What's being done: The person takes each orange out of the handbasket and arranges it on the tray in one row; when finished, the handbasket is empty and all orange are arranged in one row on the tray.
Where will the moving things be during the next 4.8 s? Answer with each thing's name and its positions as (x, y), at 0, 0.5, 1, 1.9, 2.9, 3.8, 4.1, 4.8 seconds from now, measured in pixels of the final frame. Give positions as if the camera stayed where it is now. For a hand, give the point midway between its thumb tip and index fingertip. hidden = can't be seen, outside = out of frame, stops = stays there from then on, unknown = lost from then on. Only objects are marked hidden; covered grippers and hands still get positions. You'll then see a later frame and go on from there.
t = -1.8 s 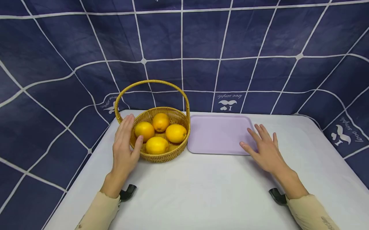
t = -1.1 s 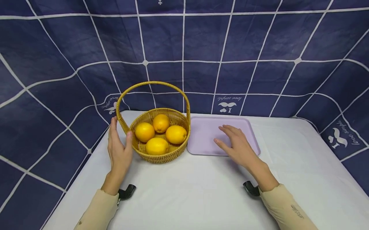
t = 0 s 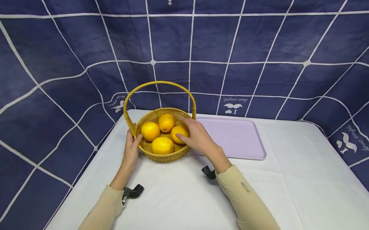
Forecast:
yellow-orange citrus fruit: (179, 134) (177, 134) (177, 135) (181, 126) (210, 120) (203, 124) stops
right hand: (174, 127) (172, 132) (172, 135) (176, 126) (206, 115) (202, 120) (203, 115) (198, 102)

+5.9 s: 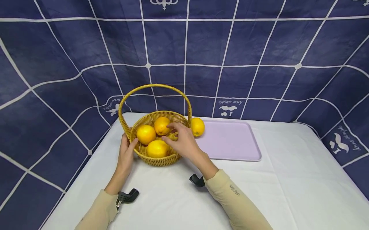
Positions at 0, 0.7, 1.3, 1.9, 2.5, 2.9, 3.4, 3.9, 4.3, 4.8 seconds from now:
yellow-orange citrus fruit: (157, 149) (157, 149) (155, 148) (183, 127) (212, 115) (216, 123) (213, 127) stops
right hand: (161, 134) (156, 147) (149, 148) (178, 124) (212, 110) (217, 118) (214, 123) (215, 117) (206, 110) (193, 111)

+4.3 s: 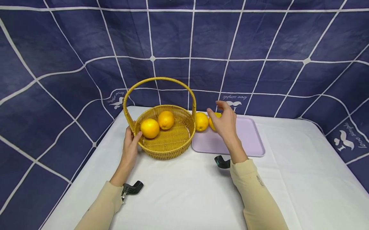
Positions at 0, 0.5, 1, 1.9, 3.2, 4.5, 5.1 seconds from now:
round orange: (150, 128) (150, 128) (150, 128) (148, 127) (148, 135) (173, 125) (224, 110)
right hand: (211, 105) (198, 105) (181, 116) (147, 125) (143, 135) (167, 124) (221, 107)

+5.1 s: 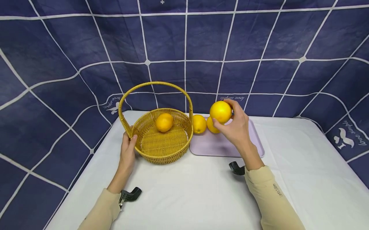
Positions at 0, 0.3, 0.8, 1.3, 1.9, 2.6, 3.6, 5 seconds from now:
round orange: (221, 112) (233, 115) (237, 123) (235, 125) stops
right hand: (218, 110) (232, 111) (236, 120) (233, 123) (232, 120) (231, 113) (204, 124) (166, 121)

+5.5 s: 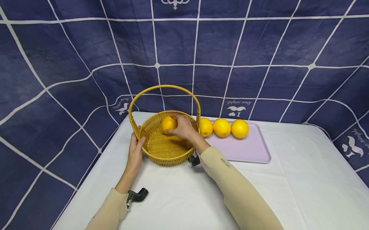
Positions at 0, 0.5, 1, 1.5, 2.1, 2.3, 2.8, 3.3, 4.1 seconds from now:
round deep-colored orange: (169, 125) (160, 135) (161, 139) (174, 135) (205, 135) (220, 129) (254, 121) (257, 131) (258, 131)
right hand: (165, 123) (154, 134) (154, 138) (168, 134) (202, 134) (218, 127) (255, 119) (257, 128) (261, 127)

